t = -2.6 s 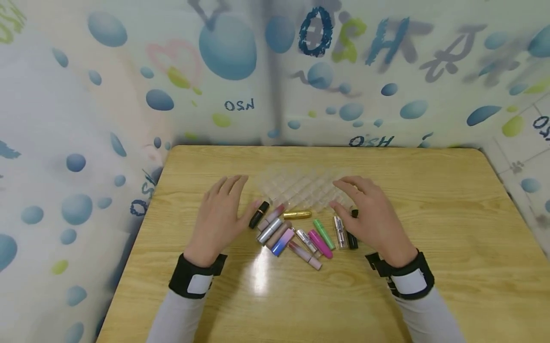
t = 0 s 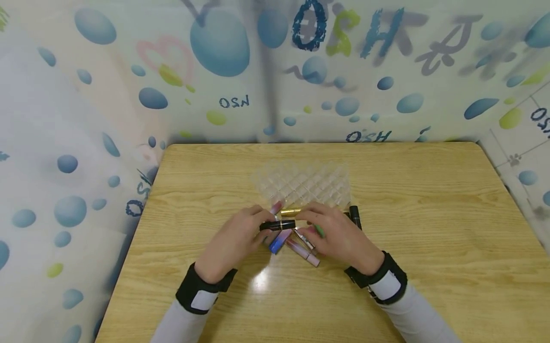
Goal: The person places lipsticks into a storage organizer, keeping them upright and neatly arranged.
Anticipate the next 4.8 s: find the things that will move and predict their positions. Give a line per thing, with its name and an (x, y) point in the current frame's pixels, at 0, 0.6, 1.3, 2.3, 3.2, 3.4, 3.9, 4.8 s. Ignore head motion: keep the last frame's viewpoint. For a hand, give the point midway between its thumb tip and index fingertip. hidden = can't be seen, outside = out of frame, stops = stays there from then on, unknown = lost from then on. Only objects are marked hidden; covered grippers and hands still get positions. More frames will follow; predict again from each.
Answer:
black lipstick with gold band: (278, 225) (290, 233) (296, 225) (294, 225) (293, 223) (298, 220) (312, 202) (328, 186)
left hand: (269, 229) (282, 236) (283, 230) (286, 224) (291, 223) (288, 221) (280, 224) (267, 224)
right hand: (291, 227) (286, 237) (291, 228) (287, 232) (286, 223) (291, 219) (306, 200) (322, 182)

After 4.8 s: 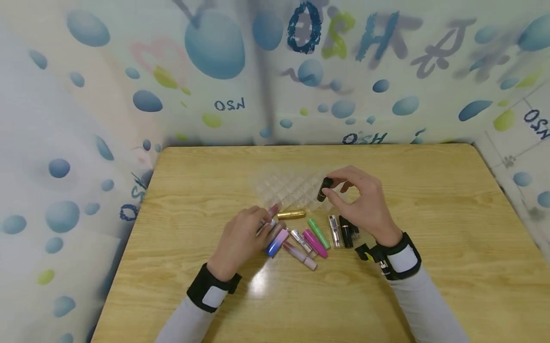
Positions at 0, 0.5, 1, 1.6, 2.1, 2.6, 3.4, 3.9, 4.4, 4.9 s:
black lipstick with gold band: (325, 189) (334, 180) (339, 173) (340, 169) (341, 168) (340, 169) (338, 174) (336, 176) stops
left hand: (264, 226) (275, 229) (274, 231) (273, 231) (273, 230) (273, 229) (274, 230) (274, 229) (273, 228) (265, 224)
right hand: (319, 185) (331, 174) (337, 167) (338, 162) (338, 164) (338, 164) (335, 168) stops

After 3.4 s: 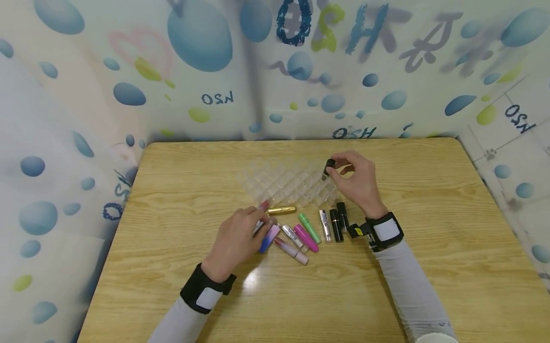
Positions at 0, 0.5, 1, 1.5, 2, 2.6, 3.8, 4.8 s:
pale pink lipstick with rose-colored end: (264, 207) (264, 207) (264, 207) (264, 207) (264, 207) (264, 207) (256, 212) (276, 218)
left hand: (265, 226) (265, 226) (264, 224) (256, 221) (250, 217) (247, 218) (243, 220) (261, 227)
right hand: (325, 163) (324, 166) (324, 167) (325, 166) (314, 174) (297, 198) (285, 213) (280, 219)

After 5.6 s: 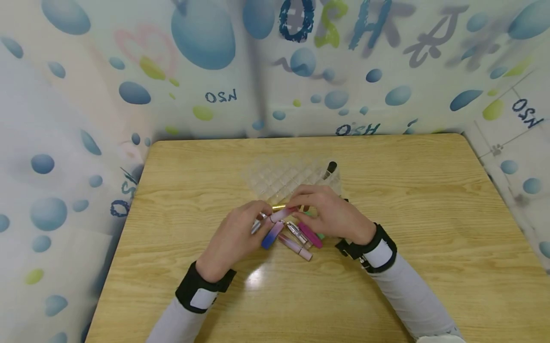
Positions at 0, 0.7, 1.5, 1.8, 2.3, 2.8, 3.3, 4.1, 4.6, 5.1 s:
pale pink lipstick with rose-colored end: (282, 214) (283, 217) (284, 212) (283, 212) (282, 214) (280, 216) (280, 213) (281, 214) (285, 218) (305, 187)
left hand: (267, 220) (273, 224) (272, 218) (271, 218) (272, 217) (274, 217) (277, 218) (280, 223) (281, 226) (269, 222)
right hand: (284, 213) (282, 215) (288, 212) (289, 213) (281, 217) (275, 219) (276, 215) (276, 218) (282, 216) (304, 183)

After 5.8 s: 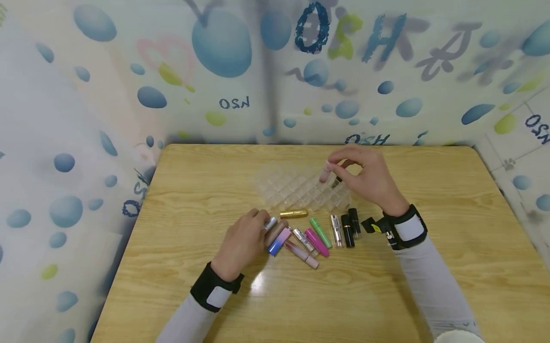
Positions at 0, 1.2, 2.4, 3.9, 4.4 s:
smooth silver lipstick: (269, 226) (271, 225) (271, 224) (291, 225) (291, 216)
left hand: (262, 228) (265, 229) (264, 226) (284, 229) (278, 221)
right hand: (325, 165) (330, 161) (330, 166) (287, 229) (295, 218)

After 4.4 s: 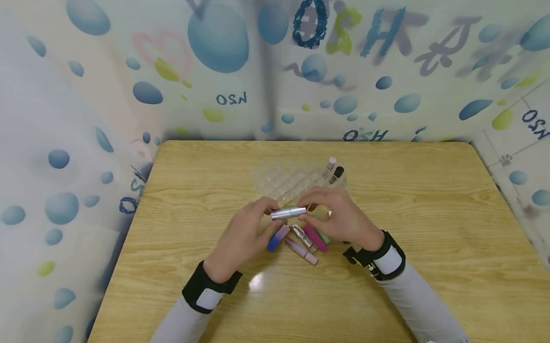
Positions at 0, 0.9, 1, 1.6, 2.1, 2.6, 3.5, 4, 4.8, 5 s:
smooth silver lipstick: (289, 212) (293, 212) (292, 211) (294, 210) (295, 209) (297, 212) (327, 186) (338, 178) (344, 176) (344, 176)
left hand: (276, 218) (279, 217) (281, 217) (285, 216) (287, 218) (290, 221) (276, 223) (274, 225) stops
right hand: (293, 214) (296, 214) (296, 212) (298, 207) (301, 205) (300, 210) (329, 185) (338, 178) (343, 175) (342, 175)

